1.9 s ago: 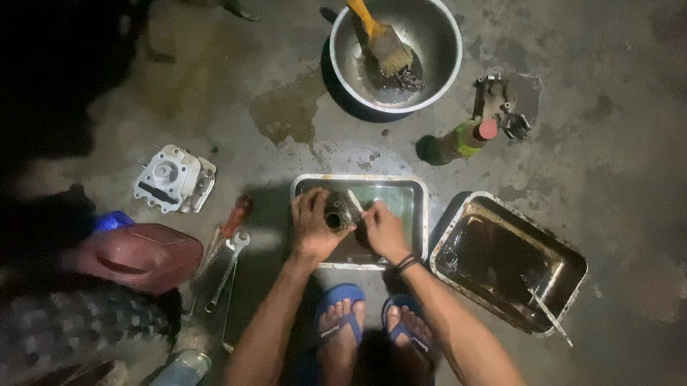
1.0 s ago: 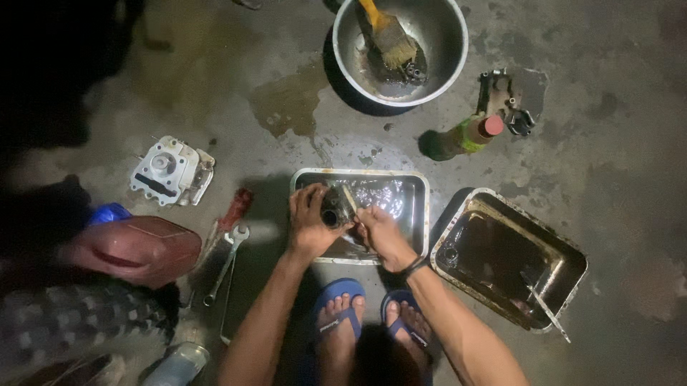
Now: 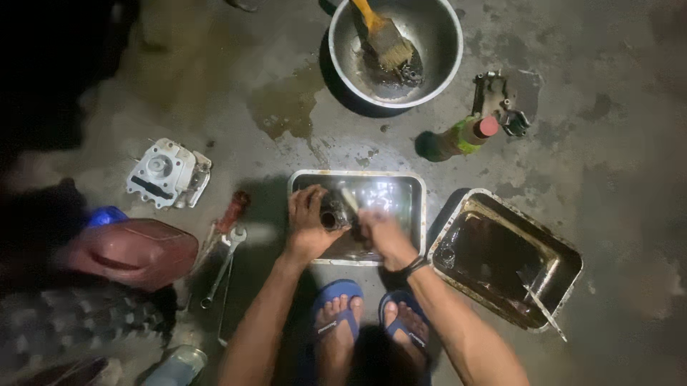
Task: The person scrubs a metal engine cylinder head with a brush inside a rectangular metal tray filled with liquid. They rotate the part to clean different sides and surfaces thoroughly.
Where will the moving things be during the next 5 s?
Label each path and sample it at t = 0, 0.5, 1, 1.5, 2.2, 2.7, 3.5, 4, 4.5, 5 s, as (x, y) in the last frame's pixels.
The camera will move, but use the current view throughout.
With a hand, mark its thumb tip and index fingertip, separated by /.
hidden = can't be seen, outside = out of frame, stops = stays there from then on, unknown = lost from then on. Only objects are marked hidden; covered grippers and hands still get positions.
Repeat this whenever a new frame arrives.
small white scrubbing brush: (350, 200) (355, 203) (352, 218) (364, 212) (380, 213) (373, 220) (353, 205) (353, 202) (356, 204) (360, 204)
left hand: (347, 228)/(326, 194) (348, 227)/(325, 193) (346, 227)/(323, 194) (348, 226)/(326, 193) (349, 227)/(331, 193) (350, 235)/(322, 197) (360, 234)/(334, 197) stops
right hand: (361, 214)/(359, 224) (360, 217)/(363, 232) (356, 235)/(359, 245) (374, 223)/(379, 232) (386, 231)/(386, 227) (385, 237)/(379, 234) (362, 224)/(363, 225) (365, 217)/(367, 219) (375, 221)/(375, 221) (379, 219)/(379, 220)

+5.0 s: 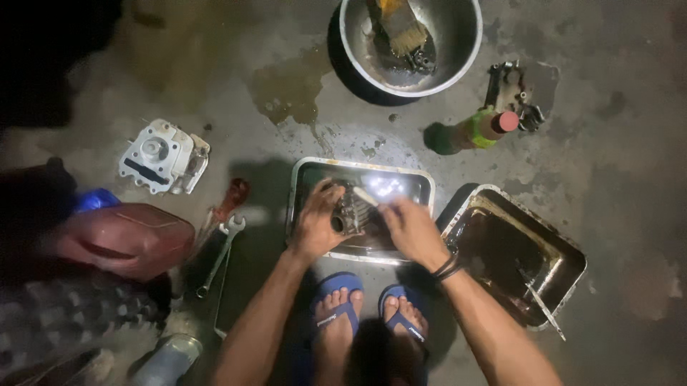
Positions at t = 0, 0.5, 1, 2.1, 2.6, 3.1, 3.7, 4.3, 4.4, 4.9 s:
small white scrubbing brush: (366, 197) (391, 189) (371, 199) (368, 196) (373, 194) (373, 197) (368, 199) (368, 198) (377, 192) (389, 216)
left hand: (364, 232)/(343, 192) (365, 228)/(340, 188) (362, 231)/(345, 194) (363, 227)/(348, 196) (364, 228)/(350, 198) (361, 225)/(347, 198) (363, 222)/(353, 199) (362, 223)/(353, 199) (364, 224)/(352, 196) (366, 230)/(366, 188)
right hand: (385, 213)/(385, 214) (401, 202)/(402, 202) (386, 210)/(384, 209) (382, 214)/(383, 212) (382, 209)/(386, 210) (382, 218)/(384, 216) (378, 216)/(381, 219) (379, 218)/(383, 219) (384, 209)/(390, 211) (398, 233)/(401, 228)

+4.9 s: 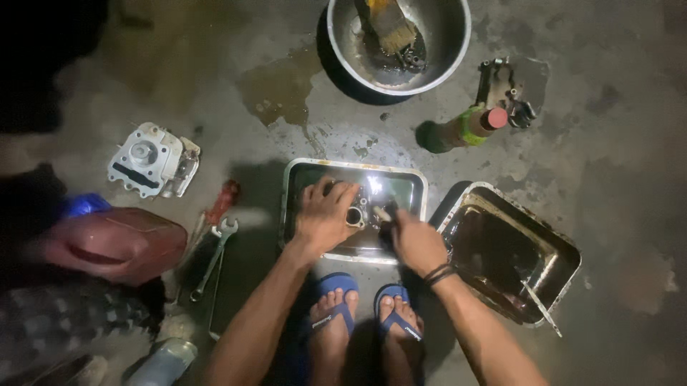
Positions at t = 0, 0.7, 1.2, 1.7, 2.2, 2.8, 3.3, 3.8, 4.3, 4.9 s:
small white scrubbing brush: (382, 214) (372, 218) (369, 209) (372, 217) (371, 208) (372, 216) (375, 215) (369, 207) (370, 201) (371, 213)
left hand: (358, 230)/(357, 188) (357, 229)/(354, 189) (354, 226)/(350, 186) (359, 227)/(352, 188) (359, 225)/(351, 187) (357, 226)/(351, 186) (355, 224)/(348, 184) (352, 225)/(348, 185) (356, 223)/(350, 184) (357, 229)/(347, 173)
right hand: (391, 232)/(395, 226) (383, 230)/(391, 236) (380, 217)/(380, 219) (387, 226)/(388, 226) (384, 213)/(388, 220) (386, 225)/(387, 230) (392, 236)/(395, 247) (378, 212)/(381, 220) (378, 206)/(379, 217) (382, 228)/(383, 222)

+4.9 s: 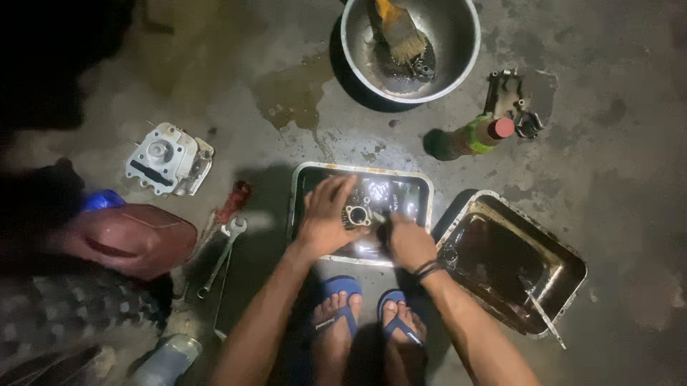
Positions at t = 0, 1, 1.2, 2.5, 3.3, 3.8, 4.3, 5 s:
finned metal engine cylinder head: (353, 212) (353, 213) (354, 214) (351, 214) (341, 222) stops
small white scrubbing brush: (378, 218) (363, 234) (367, 228) (398, 220) (393, 209) (381, 205) (373, 207) (388, 202)
left hand: (364, 233)/(356, 178) (354, 235)/(349, 189) (355, 233)/(349, 189) (354, 231)/(342, 188) (341, 216)/(339, 192) (328, 209)/(332, 192) (328, 209)/(331, 189) (354, 211)/(347, 196)
right hand: (388, 233)/(389, 228) (375, 242)/(382, 246) (382, 236)/(384, 233) (416, 231)/(421, 232) (405, 220)/(408, 224) (388, 212)/(392, 221) (380, 211)/(383, 222) (397, 209)/(398, 223)

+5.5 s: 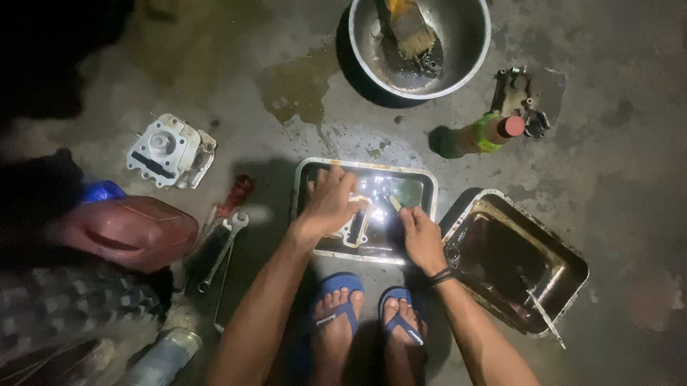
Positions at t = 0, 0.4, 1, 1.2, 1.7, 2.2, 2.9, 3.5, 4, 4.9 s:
left hand: (366, 207)/(353, 195) (366, 206)/(353, 195) (367, 206)/(357, 198) (367, 207)/(356, 195) (365, 206)/(355, 196) (365, 203)/(353, 194) (355, 198)/(351, 202) (276, 178)/(278, 175) (296, 192)/(294, 190) (314, 218)/(320, 200)
right hand: (404, 210)/(405, 226) (403, 211)/(406, 226) (403, 211)/(405, 227) (404, 211)/(407, 228) (403, 210)/(405, 227) (403, 210)/(405, 226) (404, 211)/(404, 228) (400, 213)/(402, 227) (401, 209)/(402, 223) (350, 224)/(369, 213)

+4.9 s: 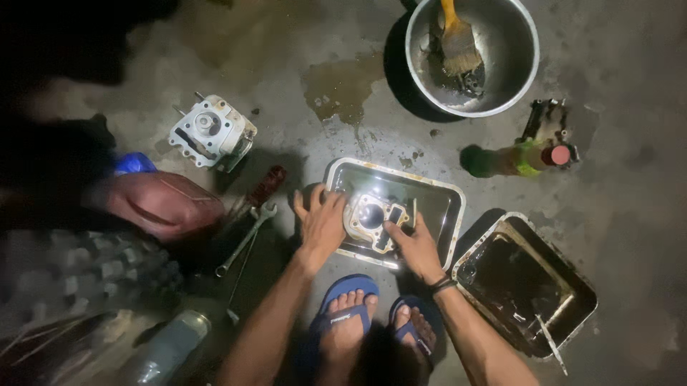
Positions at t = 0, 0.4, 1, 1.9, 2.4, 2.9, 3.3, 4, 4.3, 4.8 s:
finned metal engine cylinder head: (376, 221) (406, 214) (411, 219) (410, 219) (410, 219) (411, 219) (411, 218) (405, 222) stops
small white scrubbing brush: (414, 211) (448, 208) (449, 214) (448, 212) (450, 212) (450, 212) (450, 210) hidden hidden hidden
left hand: (338, 218)/(347, 200) (370, 226)/(371, 201) (365, 215)/(362, 219) (369, 218)/(360, 218) (367, 220)/(365, 217) (364, 218)/(358, 222) (362, 212)/(359, 213) (406, 206)/(401, 186) (391, 189)/(401, 185) (390, 189)/(394, 193)
right hand: (378, 228)/(395, 220) (422, 211)/(423, 221) (426, 214)/(428, 218) (426, 212)/(435, 205) (426, 214)/(434, 204) (427, 214)/(436, 203) (436, 211)/(438, 204) (422, 235)/(419, 237) (414, 244)/(422, 220) (433, 225)/(426, 215)

